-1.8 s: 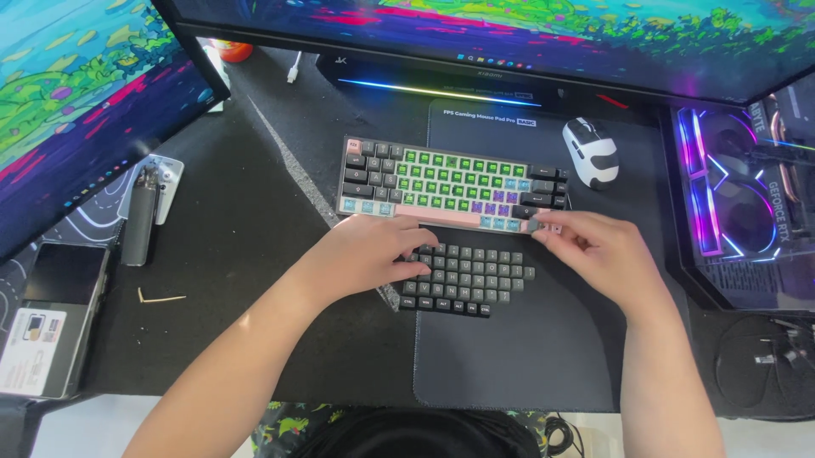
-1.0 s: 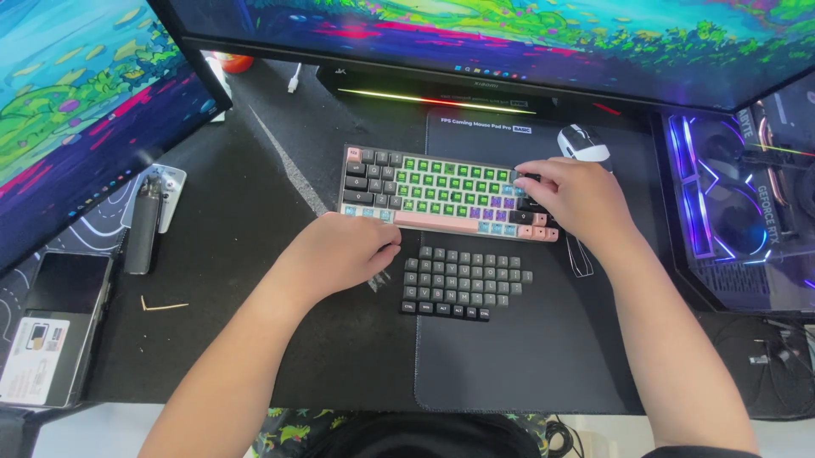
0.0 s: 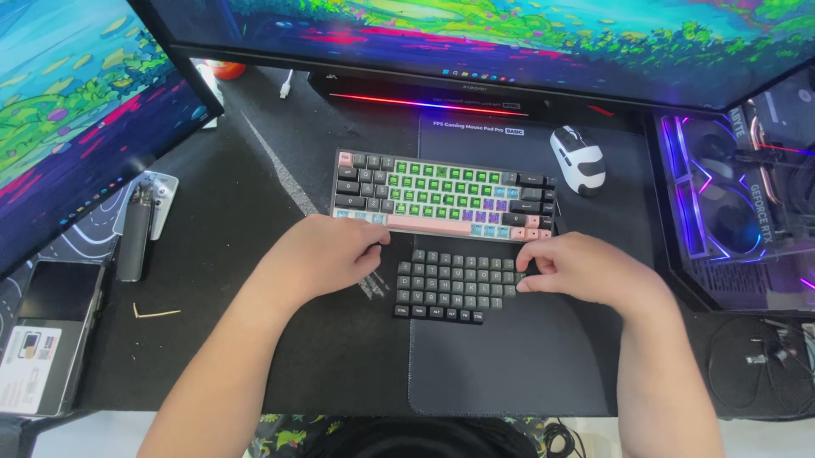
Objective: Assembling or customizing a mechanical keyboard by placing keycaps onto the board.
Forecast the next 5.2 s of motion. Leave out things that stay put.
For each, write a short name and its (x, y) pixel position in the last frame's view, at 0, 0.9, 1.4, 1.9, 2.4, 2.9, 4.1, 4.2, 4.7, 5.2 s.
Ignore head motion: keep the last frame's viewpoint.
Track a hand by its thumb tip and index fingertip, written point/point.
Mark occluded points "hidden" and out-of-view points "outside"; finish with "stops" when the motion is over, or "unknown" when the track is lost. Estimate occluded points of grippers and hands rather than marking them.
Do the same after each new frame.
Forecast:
dark gray keycap: (520, 277) (512, 191) stops
dark gray keycap: (508, 265) (508, 265) (508, 265) (508, 262) (513, 227) (494, 173) stops
dark gray keycap: (508, 277) (508, 277) (508, 277) (508, 277) (508, 277) (508, 277) (508, 277) (509, 274) (512, 237) (500, 188)
left hand: (374, 247)/(367, 257) (357, 213)/(360, 206) (358, 214)/(361, 204) (354, 208)/(360, 191) (352, 209)/(361, 189) (358, 211)/(364, 192) (378, 229)/(380, 227) (375, 225)/(377, 224) (370, 221)/(374, 214) (369, 221)/(375, 208)
right hand: (526, 286)/(541, 282) (522, 199)/(519, 192) (526, 216)/(520, 203) (523, 265)/(511, 258) (518, 232)/(510, 214) (501, 184)/(502, 165) (526, 273)/(524, 273) (522, 271)/(525, 275) (522, 245)/(513, 238) (510, 218)/(510, 192)

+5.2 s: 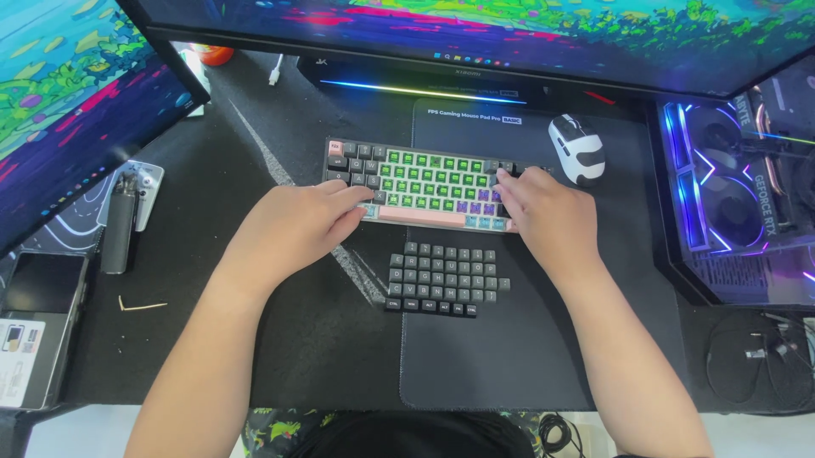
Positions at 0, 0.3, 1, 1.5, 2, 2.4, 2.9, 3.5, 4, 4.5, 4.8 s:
dark gray keycap: (504, 284) (504, 284) (504, 284) (513, 271) (517, 282) (519, 272) (525, 254) (505, 198) stops
left hand: (359, 214)/(366, 200) (360, 213)/(367, 198) (347, 192)/(351, 143) (341, 188)/(345, 135) (339, 188)/(339, 137) (335, 185)/(332, 130) (334, 184)/(332, 130) (332, 185)/(331, 132) (337, 187)/(334, 133) (341, 191)/(339, 140) (342, 190)/(344, 147)
right hand: (506, 210)/(507, 184) (504, 214)/(506, 191) (510, 268)/(516, 259) (521, 276)/(518, 277) (524, 289)/(519, 272) (525, 279)/(525, 277) (532, 258)/(531, 257) (514, 212)/(515, 197) (508, 203)/(507, 201) (519, 237)/(520, 235) (516, 266)/(505, 255)

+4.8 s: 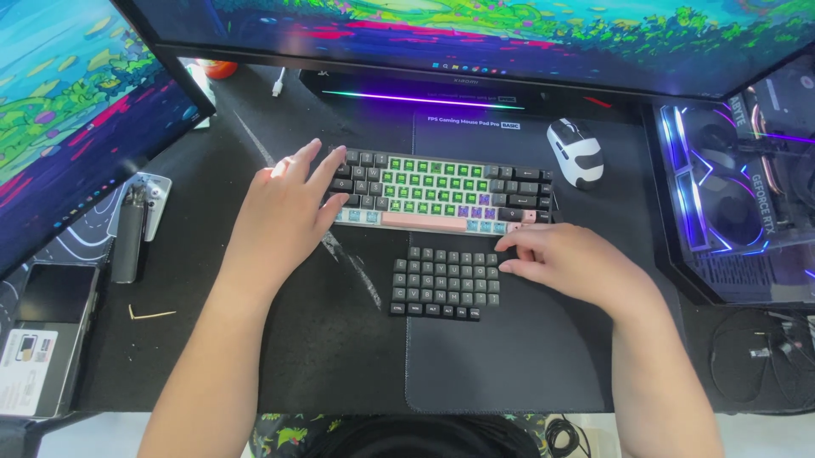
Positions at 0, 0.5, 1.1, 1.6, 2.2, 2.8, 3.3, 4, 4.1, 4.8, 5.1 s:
dark gray keycap: (492, 260) (490, 254) (475, 168) stops
dark gray keycap: (492, 272) (492, 272) (492, 272) (492, 272) (492, 269) (494, 217) (482, 182) stops
dark gray keycap: (493, 286) (493, 286) (493, 286) (493, 286) (493, 286) (493, 286) (493, 286) (493, 286) (493, 286) (493, 283) (501, 269)
left hand: (343, 196)/(344, 154) (345, 195)/(342, 155) (346, 194)/(340, 153) (363, 200)/(366, 161) (393, 241)/(397, 224) (385, 232)/(394, 217) (384, 233)/(393, 217) stops
right hand: (515, 267)/(504, 256) (501, 258)/(487, 247) (478, 180)/(478, 163) (479, 181)/(474, 166) (508, 265)/(501, 263) (505, 226)/(494, 213) (491, 192)/(489, 187) (495, 210)/(487, 199) (495, 213)/(485, 195) (502, 280)/(502, 276) (504, 273)/(503, 271)

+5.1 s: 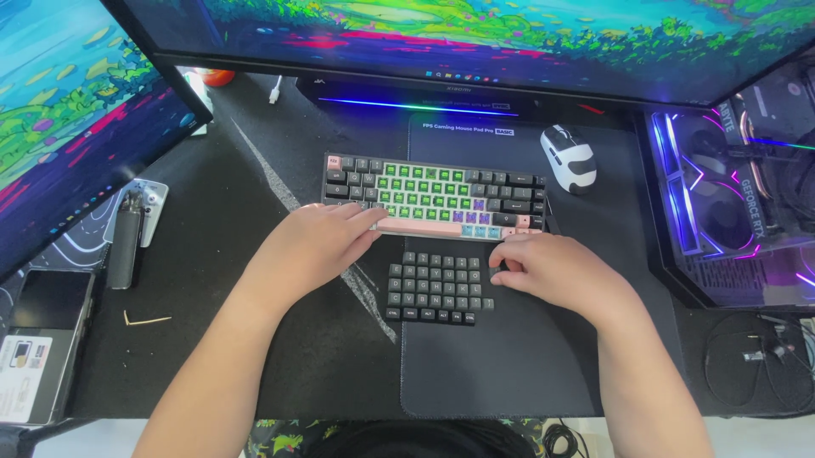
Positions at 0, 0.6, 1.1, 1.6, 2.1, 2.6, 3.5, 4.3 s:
dark gray keycap: (495, 272) (477, 201) stops
dark gray keycap: (489, 304) (489, 304) (489, 304) (489, 304) (489, 301) (492, 243) (485, 217) (486, 217)
left hand: (375, 236)/(383, 218) (374, 236)/(382, 216) (363, 220)/(370, 200) (344, 198)/(341, 163) (333, 189)/(328, 149) (331, 188)/(326, 148) (323, 174)/(307, 125) (317, 171)/(301, 125)
right hand: (498, 277)/(498, 274) (485, 211)/(483, 202) (486, 215)/(484, 213) (492, 244)/(483, 221) (496, 306)/(513, 302) (499, 256)/(494, 245) (490, 224)/(494, 218) (488, 293)/(483, 285)

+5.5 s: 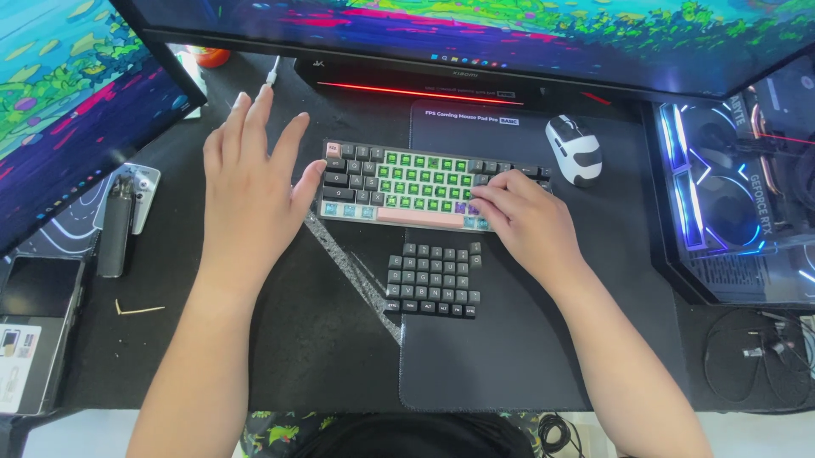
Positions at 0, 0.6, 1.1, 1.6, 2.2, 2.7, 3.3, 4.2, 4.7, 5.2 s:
dark gray keycap: (475, 247) (475, 247) (475, 247) (472, 239) (460, 165) stops
dark gray keycap: (395, 261) (395, 261) (395, 261) (395, 261) (395, 261) (395, 261) (396, 255) (375, 170) (374, 171) (381, 169)
left hand: (319, 160)/(303, 116) (324, 165)/(308, 117) (332, 174)/(317, 126) (330, 173)/(319, 128) (389, 249)/(393, 238) (386, 262)/(387, 261) (392, 258)/(389, 257) (378, 180)/(380, 178) (378, 189)/(381, 174) (385, 231)/(395, 225)
right hand: (479, 202)/(478, 193) (470, 196)/(474, 188) (487, 244)/(480, 242) (480, 251)/(473, 242) (466, 171)/(461, 159) (462, 179)/(460, 149) (497, 211)/(497, 190) (497, 245)/(482, 228) (497, 260)/(488, 255) (484, 265)/(478, 258)

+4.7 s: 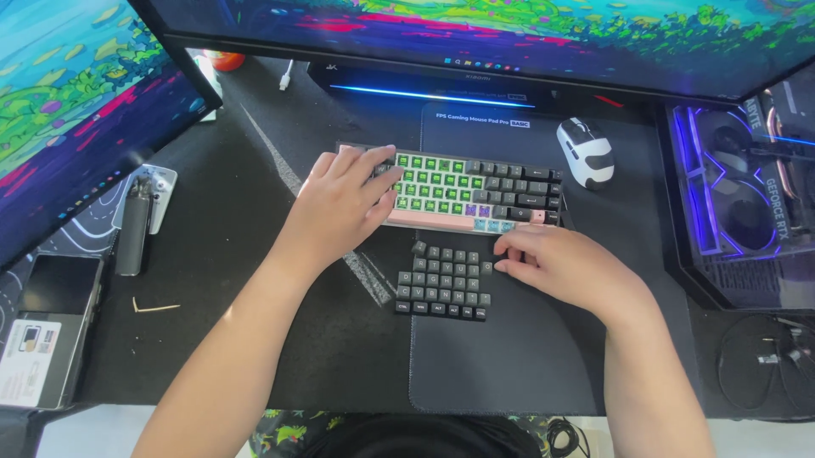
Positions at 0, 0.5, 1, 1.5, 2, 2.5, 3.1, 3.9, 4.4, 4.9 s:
dark gray keycap: (486, 267) (487, 261) (478, 183) (478, 181) (480, 181) (480, 181) (480, 181) (480, 181) (480, 181) hidden
dark gray keycap: (419, 248) (419, 248) (422, 251) (421, 251) (403, 163) stops
dark gray keycap: (472, 257) (472, 257) (472, 257) (472, 257) (472, 257) (472, 257) (472, 257) (472, 257) (478, 253) (463, 164)
left hand: (393, 192)/(395, 178) (400, 234)/(409, 228) (411, 253)/(420, 249) (412, 253)/(420, 247) (397, 180)/(399, 163) (401, 159)/(401, 157) (400, 181)/(405, 167) (418, 248)/(428, 243) (428, 258)/(422, 261) (431, 249)/(428, 252)
right hand: (510, 264)/(500, 258) (497, 269)/(491, 262) (487, 189)/(486, 179) (487, 197)/(484, 194) (512, 196)/(495, 169) (491, 225)/(476, 213) (489, 240)/(478, 231) (486, 260)/(478, 253) (486, 258)/(483, 254) (471, 172)/(472, 156)

